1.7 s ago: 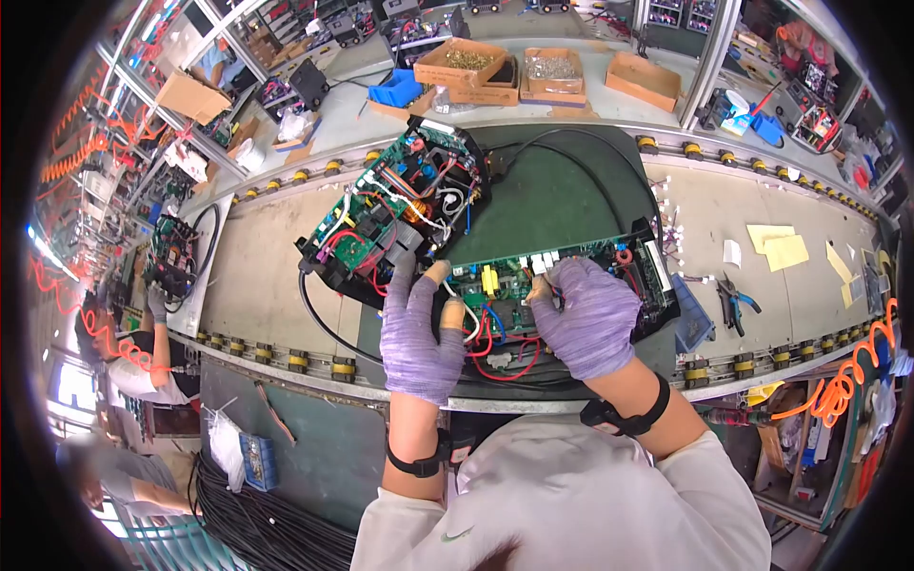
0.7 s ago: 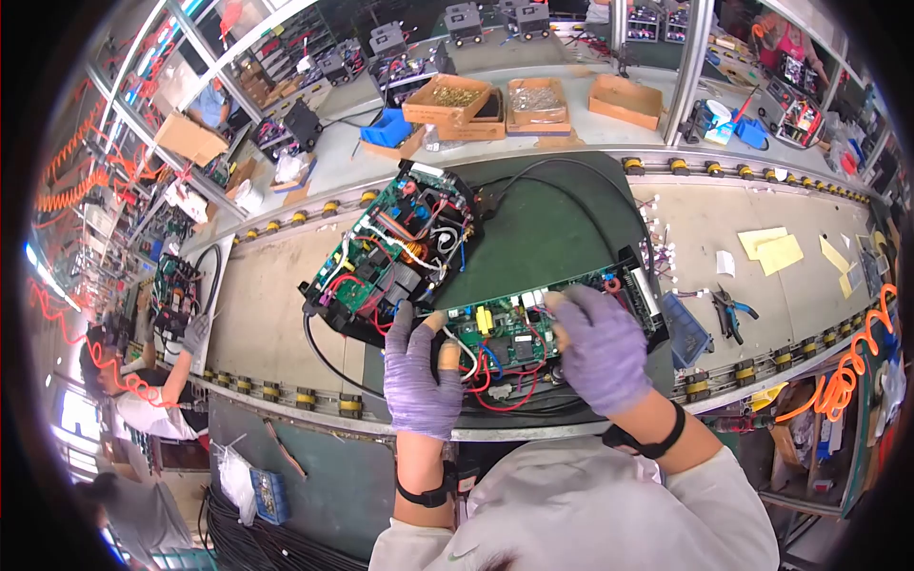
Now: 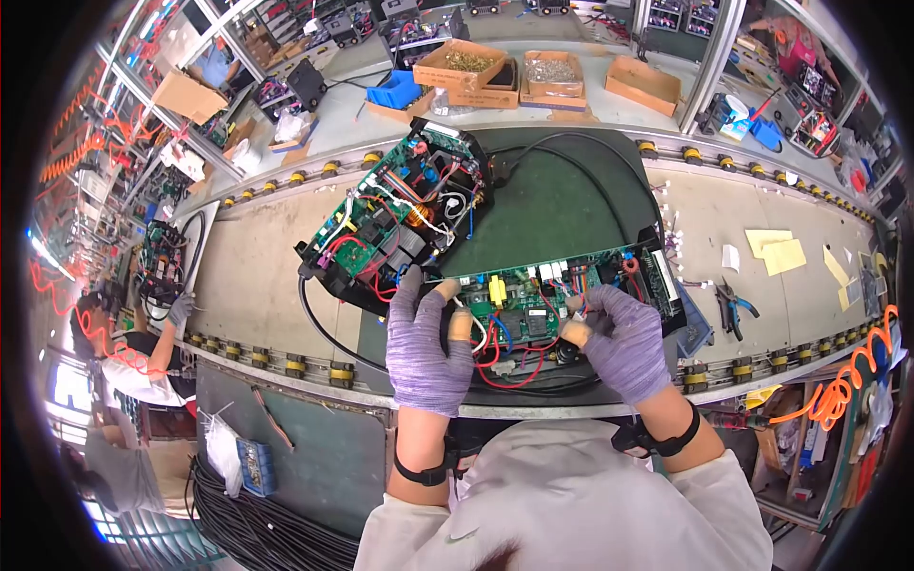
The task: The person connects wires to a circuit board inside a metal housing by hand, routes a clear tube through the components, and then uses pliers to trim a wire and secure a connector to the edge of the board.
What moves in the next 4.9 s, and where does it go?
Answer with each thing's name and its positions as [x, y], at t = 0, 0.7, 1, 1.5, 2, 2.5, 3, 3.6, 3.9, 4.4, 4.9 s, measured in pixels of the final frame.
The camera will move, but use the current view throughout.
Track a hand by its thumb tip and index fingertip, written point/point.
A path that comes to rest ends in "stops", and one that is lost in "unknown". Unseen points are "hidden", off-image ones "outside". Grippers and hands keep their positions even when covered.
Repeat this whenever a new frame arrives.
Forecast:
red wire with pink terminal: [513, 385] [513, 385] [513, 385] [513, 385] [513, 385] [513, 385] [513, 385] [519, 373] [504, 408] [532, 376] [541, 378]
left hand: [462, 312]/[449, 283] [463, 314]/[447, 284] [463, 314]/[447, 287] [462, 318]/[446, 289] [464, 316]/[446, 288] [465, 318]/[448, 288] [464, 318]/[447, 290] [528, 402]/[522, 380] [526, 429]/[528, 406] [525, 384]/[513, 349] [547, 382]/[549, 373]
right hand: [568, 327]/[579, 308] [576, 316]/[583, 306] [571, 313]/[580, 307] [569, 311]/[581, 310] [566, 314]/[588, 320] [571, 313]/[575, 333] [563, 303]/[574, 327] [575, 344]/[572, 342] [549, 407]/[560, 405] [567, 379]/[560, 366] [572, 384]/[564, 365]

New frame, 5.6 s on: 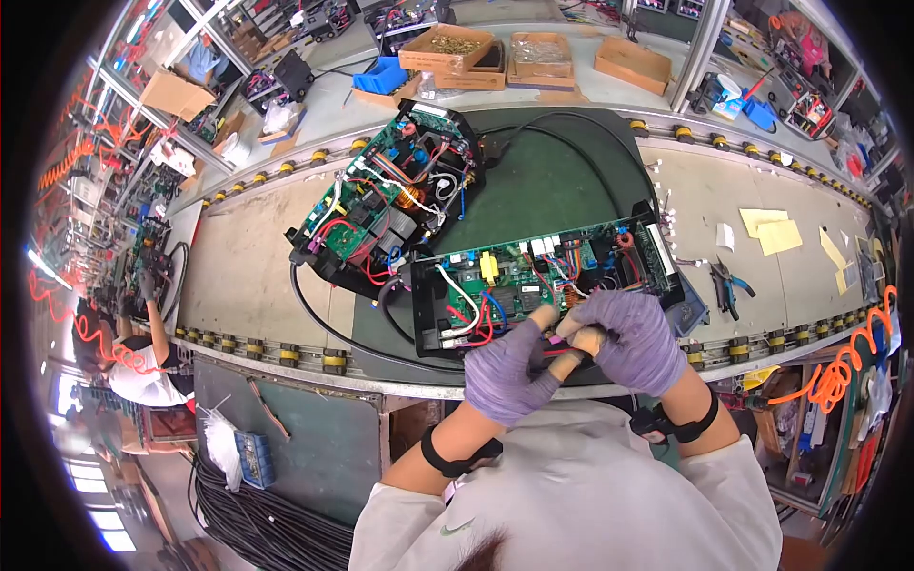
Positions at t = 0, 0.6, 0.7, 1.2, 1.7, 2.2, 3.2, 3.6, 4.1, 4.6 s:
red wire with pink terminal: [561, 353] [556, 329] [549, 333] [534, 339] [530, 342] [521, 345] [524, 345] [526, 346] [524, 356] [524, 356]
left hand: [568, 356]/[549, 310] [530, 328]/[520, 325] [514, 328]/[501, 331] [554, 364]/[547, 359] [563, 371]/[578, 348] [556, 373]/[572, 367] [544, 370]/[566, 341] [550, 373]/[570, 351] [490, 419]/[502, 398] [378, 309]/[340, 267]
right hand: [572, 335]/[570, 324] [570, 288]/[562, 277] [566, 288]/[558, 278] [560, 290]/[557, 281] [557, 288]/[558, 280] [562, 295]/[547, 279] [561, 299]/[547, 284] [556, 300]/[552, 288] [653, 377]/[652, 355] [642, 310]/[658, 270]

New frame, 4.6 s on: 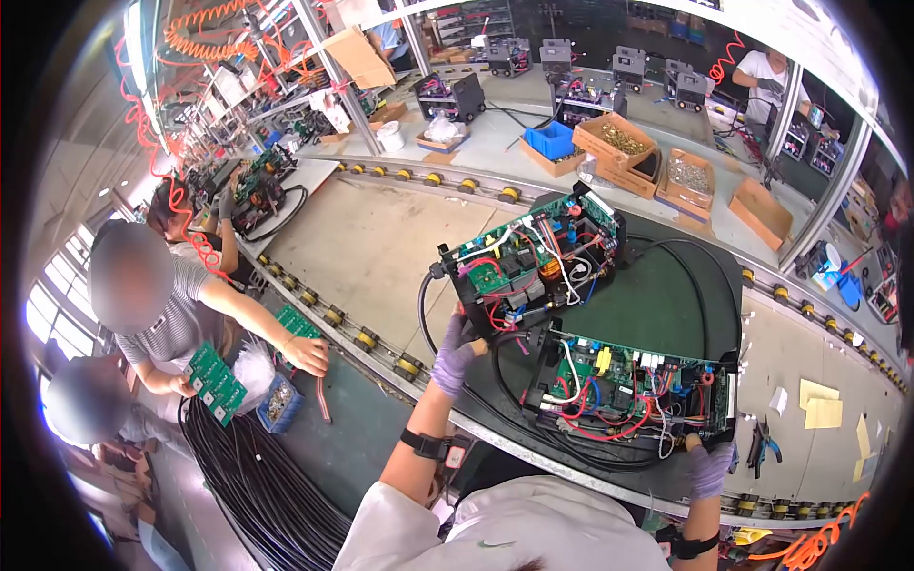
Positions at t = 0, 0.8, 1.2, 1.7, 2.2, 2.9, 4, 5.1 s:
left hand: [489, 348]/[467, 296] [494, 310]/[486, 285] [546, 422]/[529, 379] [541, 407]/[538, 382] [537, 397]/[536, 368] [541, 405]/[535, 373] [547, 375]/[519, 338] [598, 436]/[619, 402]
right hand: [690, 439]/[717, 410] [683, 434]/[691, 421] [683, 434]/[696, 421] [686, 439]/[698, 428] [688, 430]/[700, 412] [689, 436]/[702, 419] [688, 435]/[706, 411] [699, 397]/[724, 360]

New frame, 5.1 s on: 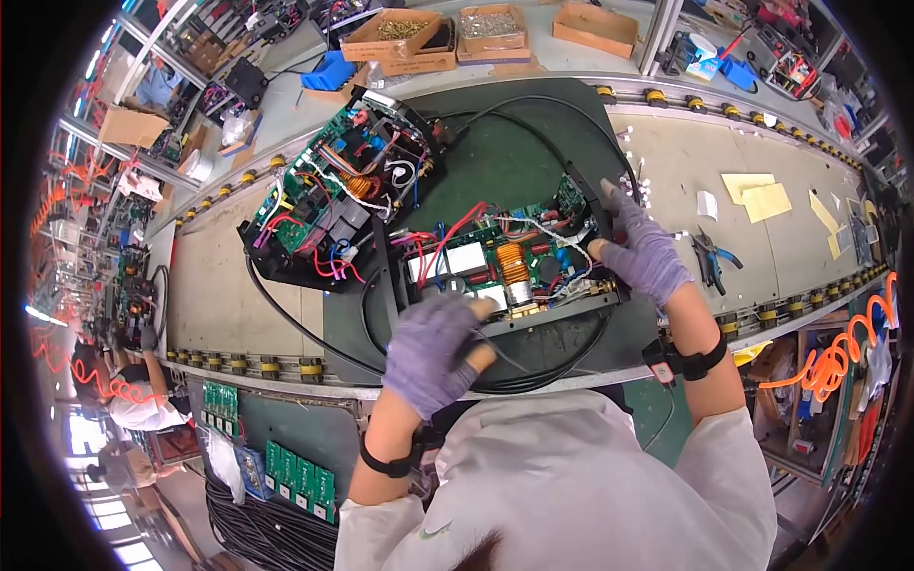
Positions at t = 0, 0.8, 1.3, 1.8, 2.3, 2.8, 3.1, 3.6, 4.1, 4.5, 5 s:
clear plastic tube: hidden [468, 343] [479, 350] [474, 343] [487, 352] [471, 376] [465, 387] [445, 367] [436, 394] [431, 397] [411, 398]
left hand: [488, 352]/[486, 304] [473, 357]/[455, 327] [472, 353]/[466, 327] [470, 354]/[464, 328] [473, 344]/[459, 322] [458, 388]/[449, 360] [441, 390]/[432, 349] [446, 381]/[435, 345] [457, 373]/[441, 346] stops
right hand: [597, 245]/[608, 189] [582, 259]/[583, 255] [591, 263]/[591, 257] [589, 259]/[587, 251] [536, 228]/[543, 223] [551, 245]/[542, 243] [555, 248]/[561, 244] [554, 228]/[558, 222] [558, 233]/[560, 226] [561, 235]/[560, 230] [557, 242]/[557, 236]

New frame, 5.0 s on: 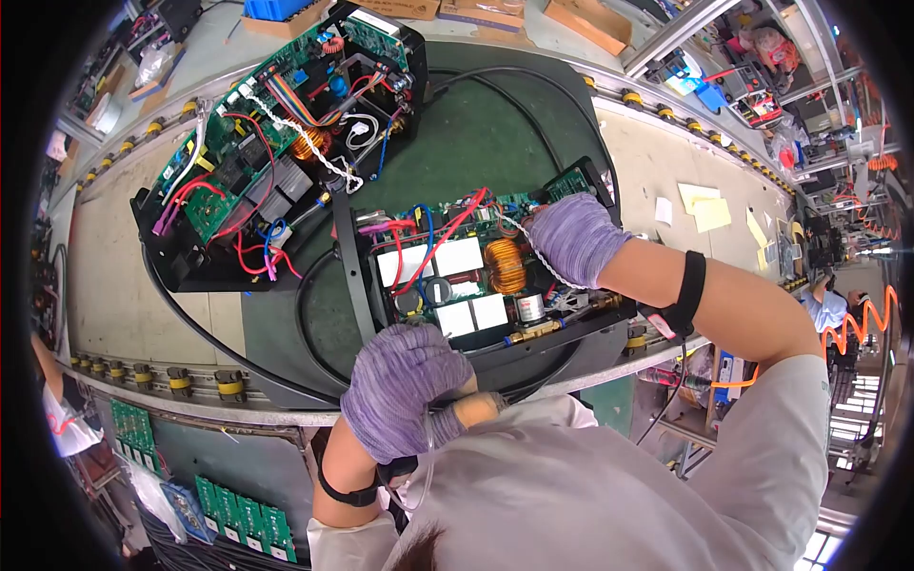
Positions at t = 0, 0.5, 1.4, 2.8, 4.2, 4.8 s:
clear plastic tube: [430, 460] [426, 472] [427, 474] [368, 236] [445, 202] [474, 183]
left hand: [492, 416]/[461, 390] [493, 412]/[463, 388] [495, 407]/[460, 388] [493, 297]/[498, 314] [503, 321]/[497, 311] [504, 324]/[494, 308]
right hand: [553, 242]/[550, 235] [552, 235]/[551, 225] [602, 287]/[580, 274] [587, 296]/[573, 287] [593, 288]/[589, 279] [595, 296]/[576, 281]

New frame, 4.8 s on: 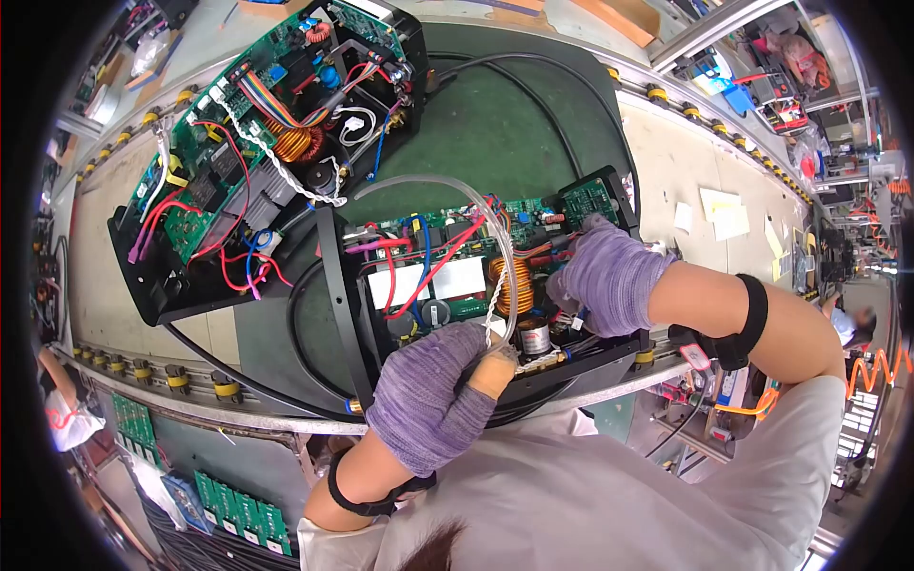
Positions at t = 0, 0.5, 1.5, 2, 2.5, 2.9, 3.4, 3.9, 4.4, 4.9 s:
clear plastic tube: [478, 200] [492, 204] [500, 199] [498, 202] [495, 207] [495, 206] [492, 213] [491, 219] [491, 214] [497, 208]
right hand: [606, 323]/[587, 304] [608, 308]/[596, 301] [577, 320]/[568, 266] [594, 317]/[558, 319] [599, 317]/[578, 307] [597, 325]/[579, 320] [601, 324]/[568, 317] [589, 322]/[571, 316] [587, 307]/[567, 296] [598, 290]/[597, 264]

